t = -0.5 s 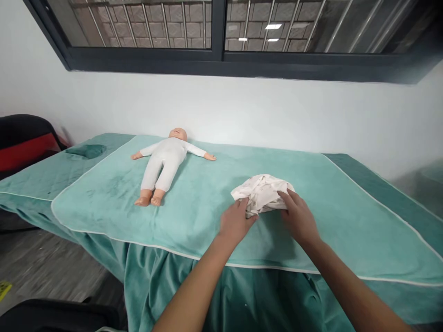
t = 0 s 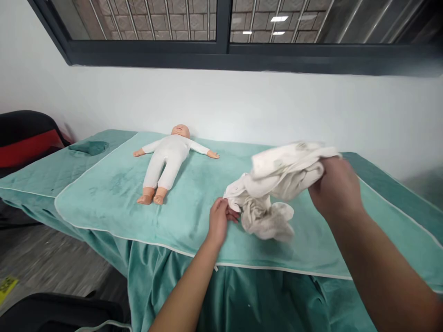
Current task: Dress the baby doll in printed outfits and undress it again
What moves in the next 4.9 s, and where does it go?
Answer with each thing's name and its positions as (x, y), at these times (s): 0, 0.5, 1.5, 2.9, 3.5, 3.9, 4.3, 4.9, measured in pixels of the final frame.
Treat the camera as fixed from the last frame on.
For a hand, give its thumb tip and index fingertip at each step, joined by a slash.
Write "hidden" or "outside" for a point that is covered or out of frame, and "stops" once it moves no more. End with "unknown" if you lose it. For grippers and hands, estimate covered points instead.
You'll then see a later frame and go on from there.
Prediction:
white printed baby shirt: (284, 172) (273, 191) (277, 192) (250, 216) (242, 227) (242, 228) (262, 233) (239, 262)
white printed baby pants: (269, 221) (269, 221) (348, 205) (365, 224) stops
left hand: (229, 198)/(231, 205) (238, 206)/(228, 192) (242, 194)/(245, 192) (182, 155)/(178, 157) (216, 231)/(221, 222) (236, 263)/(235, 260) (237, 237)/(232, 241) (238, 251)/(239, 251)
right hand: (305, 166)/(299, 156) (310, 196)/(323, 185) (350, 216)/(352, 205) (301, 195)/(296, 202) (266, 232)/(263, 218) (274, 223)/(269, 221) unknown

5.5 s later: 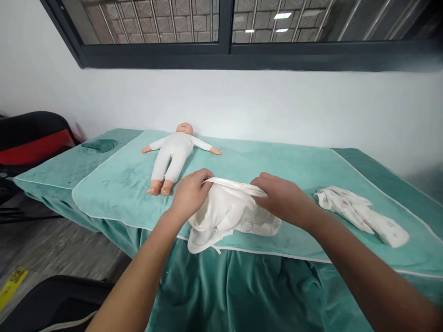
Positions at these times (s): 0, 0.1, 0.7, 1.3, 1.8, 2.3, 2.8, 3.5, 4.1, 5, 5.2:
white printed baby shirt: (230, 211) (231, 213) (257, 186) (243, 205) (246, 194) (246, 184) (247, 183) (242, 183) stops
left hand: (209, 182)/(215, 181) (224, 181)/(231, 180) (196, 175)/(204, 164) (219, 190)/(225, 181) (222, 181)/(224, 177) (228, 171)/(226, 170) (227, 171)/(226, 171) (233, 172)/(231, 165) (229, 173)/(228, 167) (231, 167)/(228, 168) (232, 168)/(229, 168)
right hand: (256, 194)/(252, 194) (245, 201)/(247, 196) (313, 177)/(300, 165) (260, 194)/(253, 185) (271, 185)/(272, 180) (263, 173)/(269, 173) (267, 174)/(269, 173) (247, 170)/(252, 163) (247, 169)/(258, 159) (252, 166)/(260, 163) (253, 166)/(256, 165)

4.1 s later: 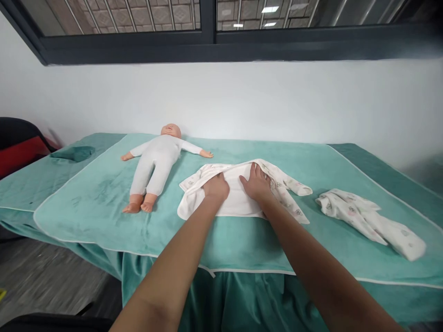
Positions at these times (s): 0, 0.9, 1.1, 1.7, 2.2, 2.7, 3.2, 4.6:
white printed baby shirt: (237, 191) (238, 192) (238, 191) (228, 192) (236, 192) (238, 194) (240, 191) (245, 192)
left hand: (222, 181)/(221, 174) (224, 174)/(221, 174) (225, 175)/(222, 174) (187, 177)/(186, 177) (225, 192)/(229, 185) (234, 201)/(236, 190) stops
right hand: (242, 176)/(254, 163) (247, 171)/(256, 167) (248, 172)/(252, 170) (238, 177)/(236, 172) (239, 177)/(236, 170) (236, 180)/(236, 171) (251, 210)/(248, 194) unknown

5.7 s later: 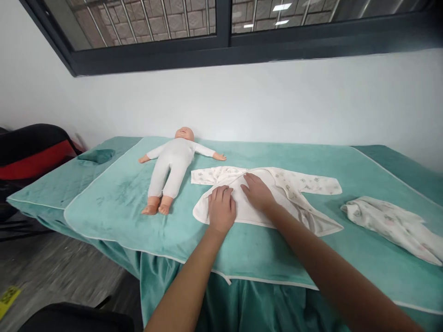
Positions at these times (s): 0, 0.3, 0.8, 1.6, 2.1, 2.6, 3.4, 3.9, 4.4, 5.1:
baby doll with white cloth body: (176, 158) (176, 158) (176, 158) (176, 158) (176, 158) (176, 158) (176, 158) (173, 159) (216, 159) (272, 191)
left hand: (230, 198)/(233, 191) (232, 185)/(232, 175) (227, 178)/(226, 172) (227, 177)/(231, 171) (240, 179)/(240, 171) (242, 180)/(241, 172) (171, 158)/(165, 151) (165, 157)/(168, 162) unknown
right hand: (244, 185)/(245, 176) (241, 187)/(244, 177) (242, 186)/(248, 175) (241, 186)/(248, 175) (243, 186)/(247, 175) (252, 179)/(254, 171) (213, 154)/(216, 152) (178, 140)/(183, 142) (214, 131)/(214, 138) (239, 164)/(238, 158)

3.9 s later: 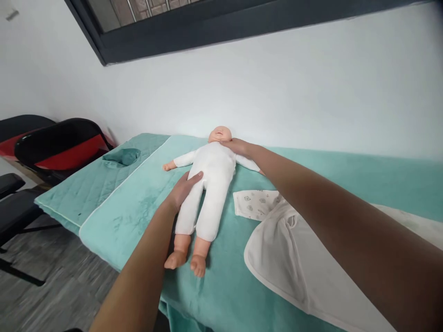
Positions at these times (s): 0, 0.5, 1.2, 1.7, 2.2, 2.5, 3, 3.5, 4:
baby doll with white cloth body: (213, 171) (302, 190) outside outside (442, 279) outside (434, 268) (405, 261) (421, 271)
white printed baby shirt: (305, 254) (305, 254) (305, 254) (334, 266) (355, 283) (369, 292) (338, 246) outside (417, 291)
right hand: (219, 143)/(224, 145) (306, 138)/(289, 147) (356, 207)/(341, 190) (329, 208)/(314, 194) (311, 214)/(314, 208) (427, 203)/(408, 206) outside outside outside/(440, 252)

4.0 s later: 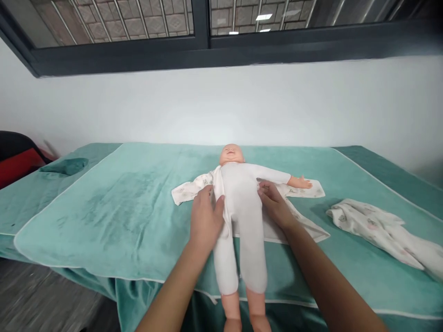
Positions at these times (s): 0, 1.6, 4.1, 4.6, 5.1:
baby doll with white cloth body: (239, 196) (238, 200) (236, 208) stops
white printed baby shirt: (220, 198) (230, 194) (238, 196) stops
white printed baby pants: (381, 232) (381, 232) (381, 232) (384, 224) (304, 261)
left hand: (222, 200)/(219, 190) (259, 167)/(268, 167) unknown
right hand: (259, 192)/(258, 189) (263, 191)/(266, 172) (329, 283)/(318, 266) (376, 237)/(379, 227) (319, 270)/(311, 258)

